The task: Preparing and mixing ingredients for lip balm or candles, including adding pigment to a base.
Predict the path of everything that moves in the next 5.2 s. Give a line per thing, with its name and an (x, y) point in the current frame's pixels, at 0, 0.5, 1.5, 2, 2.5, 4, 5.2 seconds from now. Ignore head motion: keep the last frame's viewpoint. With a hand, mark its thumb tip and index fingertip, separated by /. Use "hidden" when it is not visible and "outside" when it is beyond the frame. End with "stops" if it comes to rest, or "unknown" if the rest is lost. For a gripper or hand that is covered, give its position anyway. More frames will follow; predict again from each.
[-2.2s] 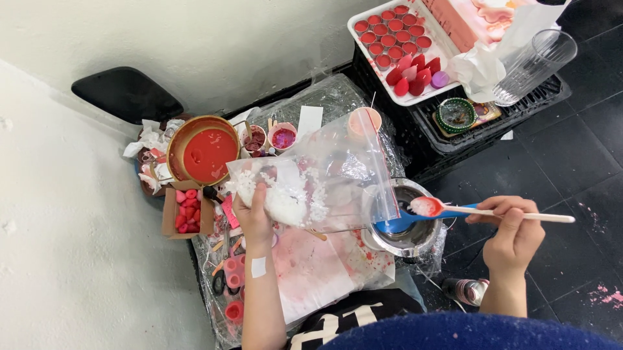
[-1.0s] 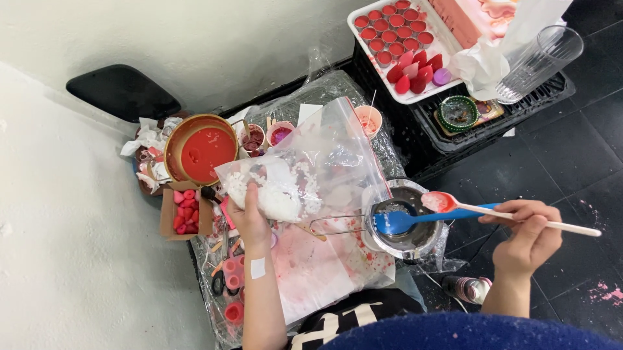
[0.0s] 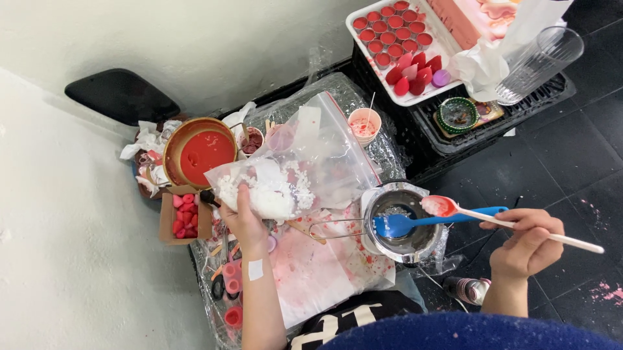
zip bag of white wax flakes: (294, 167) (293, 168) (292, 169) (293, 169) (293, 169) (298, 132) (342, 114)
long white spoon with red-stained bowl: (508, 224) (500, 224) (508, 223) (497, 217) (484, 218) (458, 179) (381, 151)
left hand: (243, 188)/(239, 178) (242, 188)/(240, 178) (243, 189)/(241, 180) (244, 190)/(241, 181) (243, 189)/(241, 180) (248, 141)/(240, 133) (312, 101)/(298, 92)
right hand: (539, 228)/(515, 222) (540, 227)/(514, 222) (551, 224)/(522, 222) (534, 214)/(516, 212) (516, 217)/(496, 214) (464, 161)/(454, 168) (369, 138)/(388, 142)

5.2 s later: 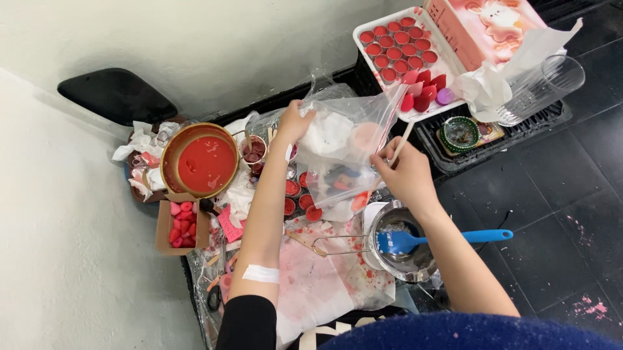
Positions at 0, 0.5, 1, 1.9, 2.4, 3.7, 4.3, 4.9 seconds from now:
long white spoon with red-stained bowl: (386, 170) (394, 174) (499, 245) (484, 244) (484, 243) (482, 243) (487, 245) (494, 253)
left hand: (314, 111)/(300, 101) (319, 123)/(314, 110) (314, 220)/(314, 214) (330, 203)/(329, 195) (318, 208)/(315, 200) (332, 215)/(330, 211) (317, 215)/(312, 211) (388, 243)/(388, 237)
right hand: (374, 157)/(393, 162) (386, 156)/(397, 172) (539, 235)/(507, 247) (523, 234)/(493, 243) (520, 233)/(491, 243) (518, 234)/(489, 243) (522, 235)/(493, 244) (528, 248)/(500, 251)

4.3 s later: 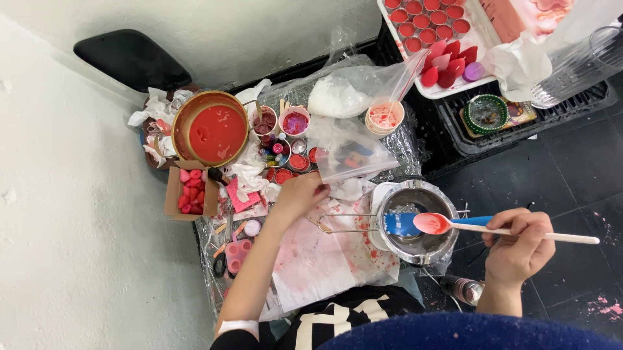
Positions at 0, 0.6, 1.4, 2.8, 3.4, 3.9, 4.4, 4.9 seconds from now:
long white spoon with red-stained bowl: (504, 231) (521, 247) (341, 336) outside stops
blue silicone spatula: (456, 223) (456, 223) (456, 223) (476, 229) (473, 230) stops
small purple tealight candle with wick: (270, 226) (270, 226) (270, 226) (276, 243) (275, 253) (272, 256) (271, 261) (270, 262)
left hand: (327, 191)/(323, 186) (400, 222)/(400, 215) (341, 275)/(336, 264) (284, 250)/(271, 233) (287, 262)/(270, 239) (288, 261)/(266, 243) (291, 259)/(263, 248) (290, 260)/(262, 248)
right hand: (546, 223)/(511, 231) (551, 237)/(519, 239) (374, 284)/(374, 263) (502, 227)/(497, 223) (502, 231)/(499, 226) (501, 239)/(498, 230) stops

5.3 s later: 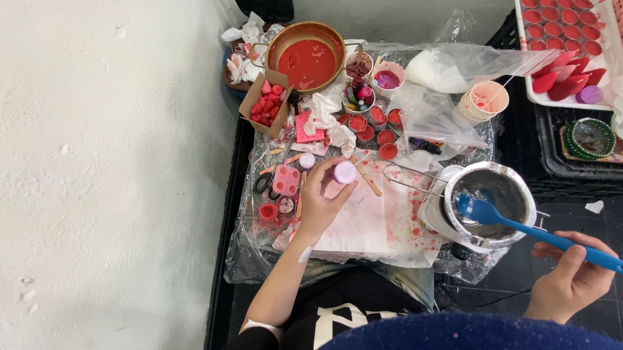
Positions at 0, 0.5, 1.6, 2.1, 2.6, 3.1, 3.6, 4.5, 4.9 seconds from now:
blue silicone spatula: (542, 235) (527, 234) (538, 236) (538, 239) (529, 239) (546, 240) (569, 217) (540, 224) (539, 214)
steel melting pot with wire handle: (490, 205) (490, 205) (490, 205) (490, 205) (490, 205) (490, 205) (482, 204) (480, 202) (475, 200)
small purple tealight candle with wick: (344, 173) (342, 170) (322, 183) (335, 175) (335, 171) (332, 165) stops
left hand: (355, 184)/(342, 159) (341, 180)/(339, 158) (313, 168)/(338, 168) (336, 182)/(332, 159) (343, 179)/(333, 156) (381, 220)/(366, 194) (410, 224)/(415, 195) (413, 220)/(419, 189) (411, 225)/(420, 193)
right hand: (576, 248)/(574, 243) (566, 260)/(548, 254) (572, 250)/(560, 252) (578, 253)/(559, 258) (568, 251)/(550, 257) (596, 244)/(568, 254) (573, 218)/(597, 209) (551, 228)/(549, 227) (546, 217)/(544, 219)

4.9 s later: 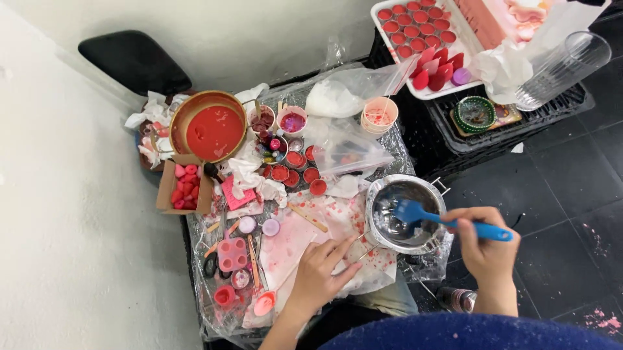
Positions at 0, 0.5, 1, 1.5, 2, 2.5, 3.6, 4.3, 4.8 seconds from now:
blue silicone spatula: (452, 223) (467, 225) (466, 228) (442, 224) (457, 219) (455, 225) (452, 221) (460, 233) (447, 229)
left hand: (359, 266)/(354, 235) (358, 264)/(354, 235) (361, 261)/(354, 233) (358, 259)/(353, 231) (352, 251)/(344, 224) (355, 252)/(347, 225) (358, 257)/(350, 229) (358, 258)/(352, 230) (362, 261)/(353, 230)
right hand: (462, 216)/(462, 216) (464, 225)/(469, 218) (480, 214)/(470, 218) (451, 214)/(442, 222) (467, 207)/(458, 220) (470, 213)/(460, 228) (455, 207)/(444, 214) (472, 217)/(461, 232) (452, 218)/(449, 230)

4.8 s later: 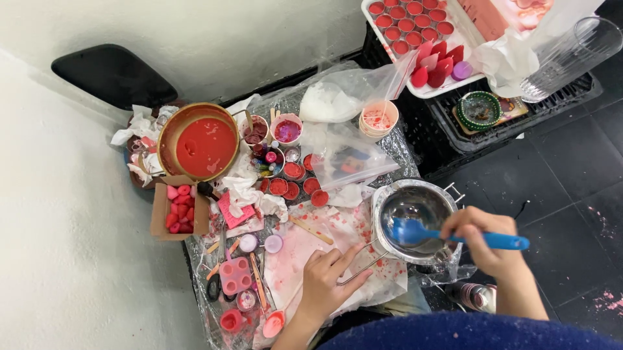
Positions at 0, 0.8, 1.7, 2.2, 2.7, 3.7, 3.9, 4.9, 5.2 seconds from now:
blue silicone spatula: (458, 236) (468, 234) (453, 228) (469, 229) (466, 237) (467, 232) (477, 240) (464, 212) (439, 224)
right hand: (462, 225)/(460, 237) (483, 210)/(469, 231) (461, 211)/(451, 227) (458, 235)/(456, 225) (456, 229)/(460, 231) (470, 222)/(461, 234) (480, 223)/(475, 241) (452, 209)/(465, 202) (427, 225)/(435, 221)

